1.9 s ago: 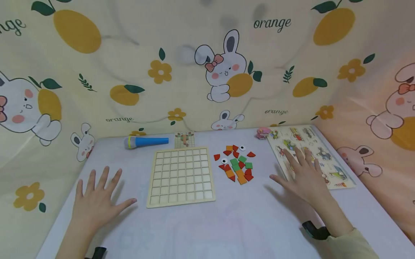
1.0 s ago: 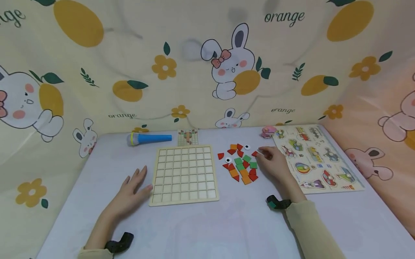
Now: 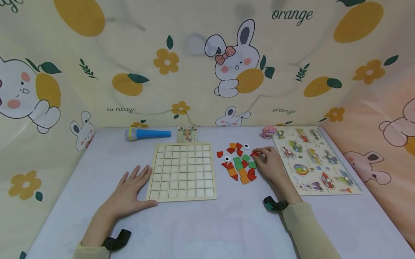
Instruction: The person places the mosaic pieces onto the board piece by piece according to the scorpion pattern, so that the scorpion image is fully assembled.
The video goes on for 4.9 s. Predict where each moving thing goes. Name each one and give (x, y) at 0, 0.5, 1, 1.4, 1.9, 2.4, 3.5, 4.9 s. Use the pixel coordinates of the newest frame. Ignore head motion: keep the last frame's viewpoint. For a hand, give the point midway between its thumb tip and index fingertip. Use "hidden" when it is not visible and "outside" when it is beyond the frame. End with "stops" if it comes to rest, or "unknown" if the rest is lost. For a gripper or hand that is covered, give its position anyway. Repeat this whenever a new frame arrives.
red quarter-circle mosaic piece: (255, 154) (247, 151) (213, 149) (207, 150) stops
right hand: (257, 154) (250, 151) (216, 149) (210, 150) (210, 150) (208, 153) (220, 142) (242, 144)

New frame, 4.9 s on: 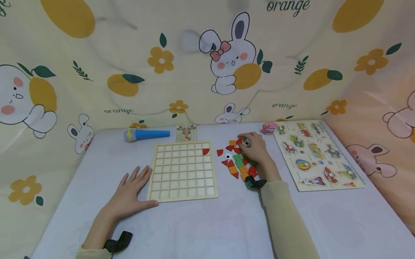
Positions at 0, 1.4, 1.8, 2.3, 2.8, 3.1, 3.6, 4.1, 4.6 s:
red quarter-circle mosaic piece: (239, 142) (239, 135) (210, 134) (200, 146) stops
right hand: (243, 141) (244, 135) (217, 134) (205, 146) stops

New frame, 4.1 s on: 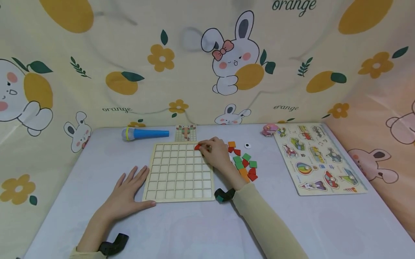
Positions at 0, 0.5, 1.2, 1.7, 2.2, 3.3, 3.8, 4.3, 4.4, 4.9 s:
white eye mosaic piece: (247, 145) (247, 145) (247, 145) (248, 145) (248, 144) (238, 138) (196, 145) (190, 149) stops
right hand: (203, 146) (203, 145) (240, 135) (250, 146) (250, 145) (239, 140) (199, 146) (193, 149) stops

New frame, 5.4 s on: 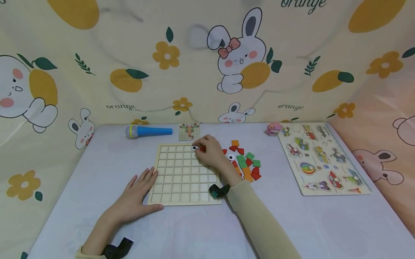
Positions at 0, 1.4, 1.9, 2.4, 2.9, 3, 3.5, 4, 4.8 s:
green square mosaic piece: (250, 156) (250, 156) (250, 156) (250, 156) (250, 156) (249, 156) (250, 151) (241, 146) (205, 155)
right hand: (198, 148) (231, 118) (251, 142) (256, 152) (254, 155) (254, 155) (256, 151) (245, 148) (210, 156)

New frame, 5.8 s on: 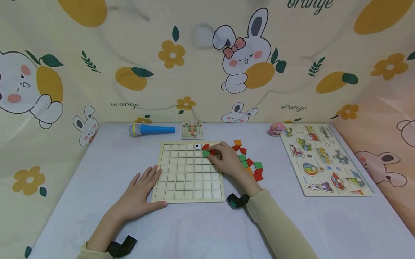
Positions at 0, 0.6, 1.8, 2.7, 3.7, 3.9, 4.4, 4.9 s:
red quarter-circle mosaic piece: (243, 150) (243, 150) (243, 150) (246, 145) (244, 146) (246, 142) (206, 146) (200, 152)
right hand: (211, 154) (211, 153) (248, 148) (249, 145) (246, 147) (246, 143) (209, 148) (202, 153)

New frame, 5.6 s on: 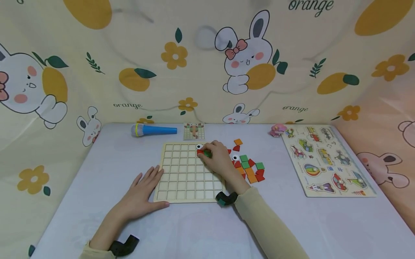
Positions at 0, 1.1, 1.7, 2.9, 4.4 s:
white eye mosaic piece: (235, 158) (235, 158) (235, 152) (235, 150) (188, 146)
right hand: (203, 153) (233, 151) (237, 153) (237, 151) (190, 146)

